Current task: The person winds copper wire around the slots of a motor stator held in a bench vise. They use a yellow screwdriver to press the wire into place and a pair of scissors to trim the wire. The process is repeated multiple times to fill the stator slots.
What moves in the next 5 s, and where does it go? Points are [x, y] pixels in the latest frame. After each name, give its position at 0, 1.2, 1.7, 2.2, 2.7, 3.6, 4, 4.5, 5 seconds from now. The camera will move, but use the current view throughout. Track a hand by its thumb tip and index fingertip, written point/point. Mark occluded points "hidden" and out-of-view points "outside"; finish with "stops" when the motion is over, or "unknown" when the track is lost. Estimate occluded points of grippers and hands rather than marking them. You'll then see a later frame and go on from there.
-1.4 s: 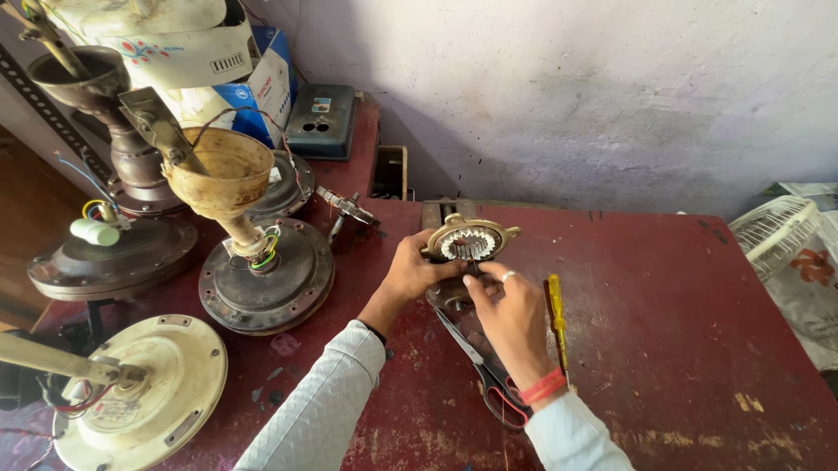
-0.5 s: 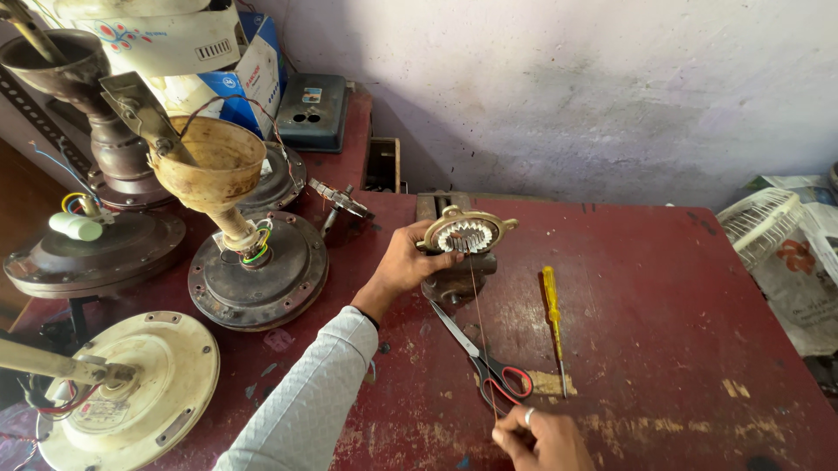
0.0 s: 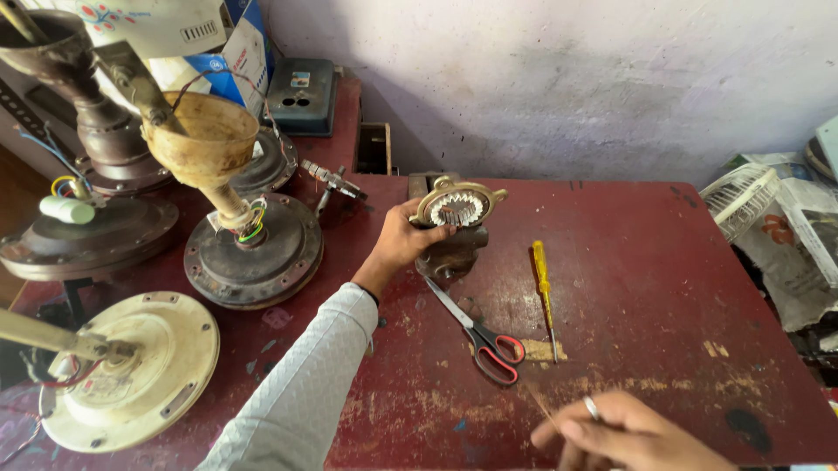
thin copper wire: [534, 396] [459, 334] [459, 334] [455, 289] [464, 296] [472, 308] [458, 284] [463, 293] [477, 297]
left hand: [453, 230]/[450, 211] [441, 232]/[442, 194] [445, 232]/[448, 206] [455, 227]/[451, 202] [455, 232]/[454, 215] [450, 224]/[446, 206] [433, 234]/[417, 185] [457, 266]/[472, 239] [469, 262]/[472, 247]
right hand: [568, 426]/[547, 430] [500, 257]/[513, 249] [491, 253]/[495, 243] [466, 224]/[475, 219] [462, 232]/[476, 229] [492, 390]/[493, 388] [476, 282]/[483, 271] [459, 273]/[455, 282] [481, 327]/[473, 329]

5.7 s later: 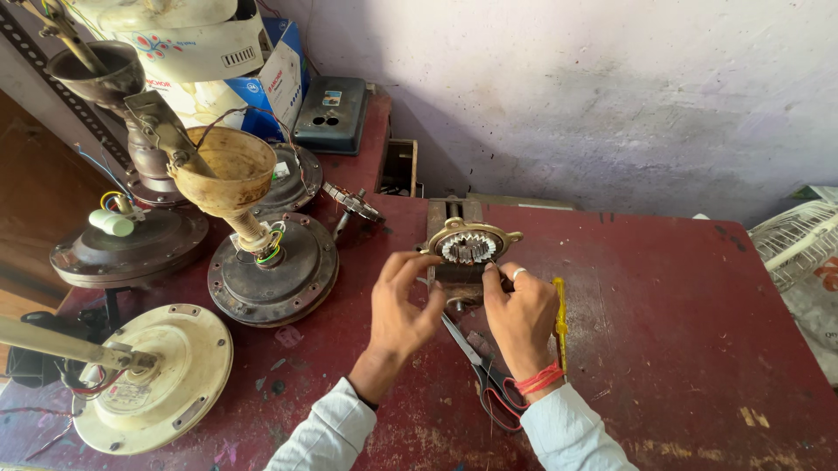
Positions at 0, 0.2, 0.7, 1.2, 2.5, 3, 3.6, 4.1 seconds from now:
thin copper wire: [471, 277] [478, 275] [474, 273] [476, 279] [461, 264] [459, 262] [456, 268] [471, 276]
left hand: [436, 284]/[437, 254] [452, 298]/[455, 274] [454, 305]/[454, 275] [455, 298]/[460, 271] [414, 202]/[448, 217] [439, 204]/[456, 235] [425, 252]/[455, 240] [460, 271]/[461, 239]
right hand: [489, 265]/[495, 276] [492, 264]/[496, 279] [486, 265]/[496, 275] [480, 285]/[490, 277] [460, 267]/[467, 270] [455, 267]/[462, 270] [451, 270]/[458, 270] [470, 280]/[474, 274]

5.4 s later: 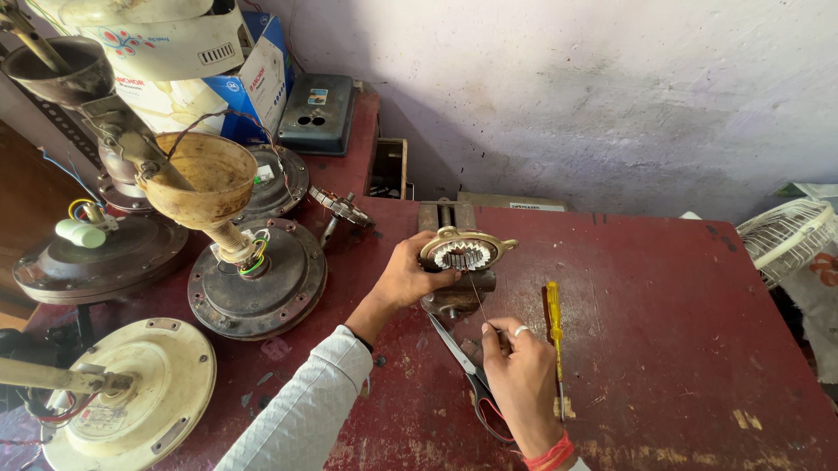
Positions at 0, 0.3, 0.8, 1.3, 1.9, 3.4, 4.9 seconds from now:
thin copper wire: [482, 311] [476, 319] [464, 272] [465, 273] [462, 272] [529, 419] [461, 333]
left hand: [457, 279]/[456, 252] [458, 277]/[452, 250] [456, 275]/[450, 252] [458, 276]/[450, 252] [454, 279]/[453, 238] [459, 272]/[459, 248] [457, 312]/[464, 298]
right hand: [487, 330]/[488, 330] [478, 347]/[482, 344] [466, 272]/[490, 267] [465, 273]/[490, 270] [466, 270]/[488, 270] outside/[495, 442] [469, 347]/[468, 348]

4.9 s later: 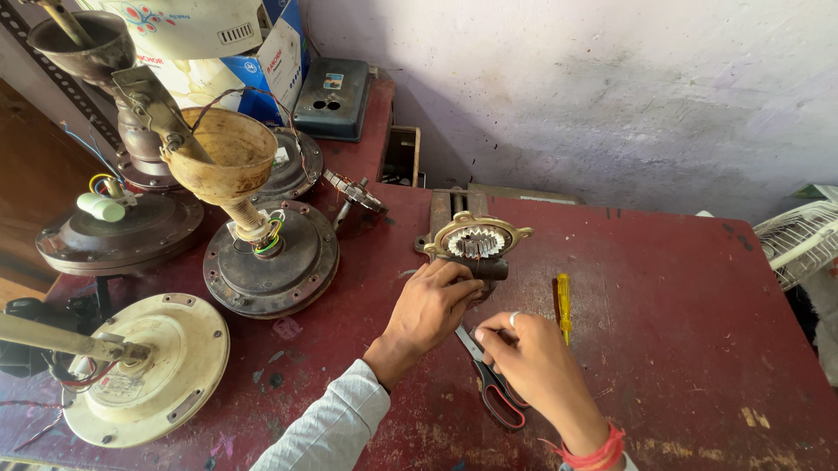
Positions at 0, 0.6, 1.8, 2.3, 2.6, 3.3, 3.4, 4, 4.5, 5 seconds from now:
thin copper wire: [474, 321] [480, 267] [461, 262] [466, 263] [467, 264] [476, 268] [479, 266] [482, 260] stops
left hand: [470, 299]/[478, 286] [428, 279]/[432, 253] [458, 212]/[478, 233] [449, 209]/[463, 229] [433, 240]/[470, 233] [468, 260]/[461, 243] [465, 260]/[461, 241] [467, 264]/[457, 229] [471, 264]/[469, 240] [466, 263]/[462, 235]
right hand: [482, 335]/[480, 336] [487, 259]/[491, 257] [460, 273]/[470, 264] [465, 270]/[469, 263] [465, 273]/[469, 263] [477, 273]/[481, 256] [478, 273]/[485, 259] [480, 259]/[485, 265] stops

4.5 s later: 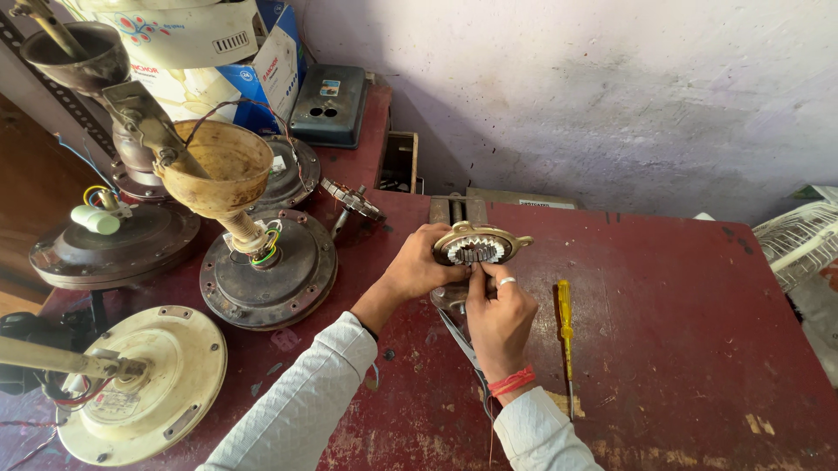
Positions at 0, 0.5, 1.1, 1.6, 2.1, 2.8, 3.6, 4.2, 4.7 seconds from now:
thin copper wire: [477, 267] [476, 267] [478, 272] [485, 286] [480, 276] [480, 297] [492, 378] [576, 436] [475, 343]
left hand: [469, 271]/[466, 246] [463, 271]/[459, 242] [468, 273]/[468, 245] [469, 274]/[463, 240] [467, 270]/[463, 230] [466, 270]/[467, 244] stops
right hand: [475, 267]/[479, 270] [476, 267]/[478, 273] [480, 278]/[481, 279] [484, 292]/[485, 295] [480, 277]/[482, 280] [477, 305]/[479, 310] outside outside [513, 319]/[523, 306]

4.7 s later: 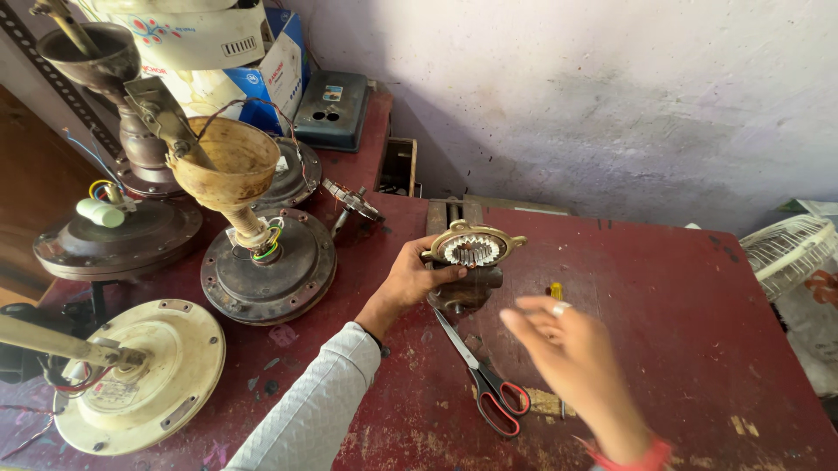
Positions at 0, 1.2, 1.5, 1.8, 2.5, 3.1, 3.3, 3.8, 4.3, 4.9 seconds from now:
thin copper wire: [474, 340] [476, 328] [469, 278] [470, 305] [468, 292] [468, 357] [467, 338] [460, 333] [482, 274] [476, 254]
left hand: [466, 274]/[467, 247] [466, 275]/[466, 249] [465, 273]/[463, 250] [465, 273]/[464, 252] [467, 272]/[464, 246] [465, 273]/[465, 242] [443, 281]/[428, 228] [451, 317]/[473, 296] [457, 304]/[454, 282] [443, 196]/[468, 237]
right hand: [510, 317]/[521, 306] [483, 365]/[497, 359] [466, 283]/[478, 287] [468, 334]/[468, 332] [463, 296]/[465, 301] [472, 448]/[486, 448] [461, 389]/[477, 381] [458, 360]/[460, 369] [497, 276]/[497, 280] [475, 254]/[477, 268]

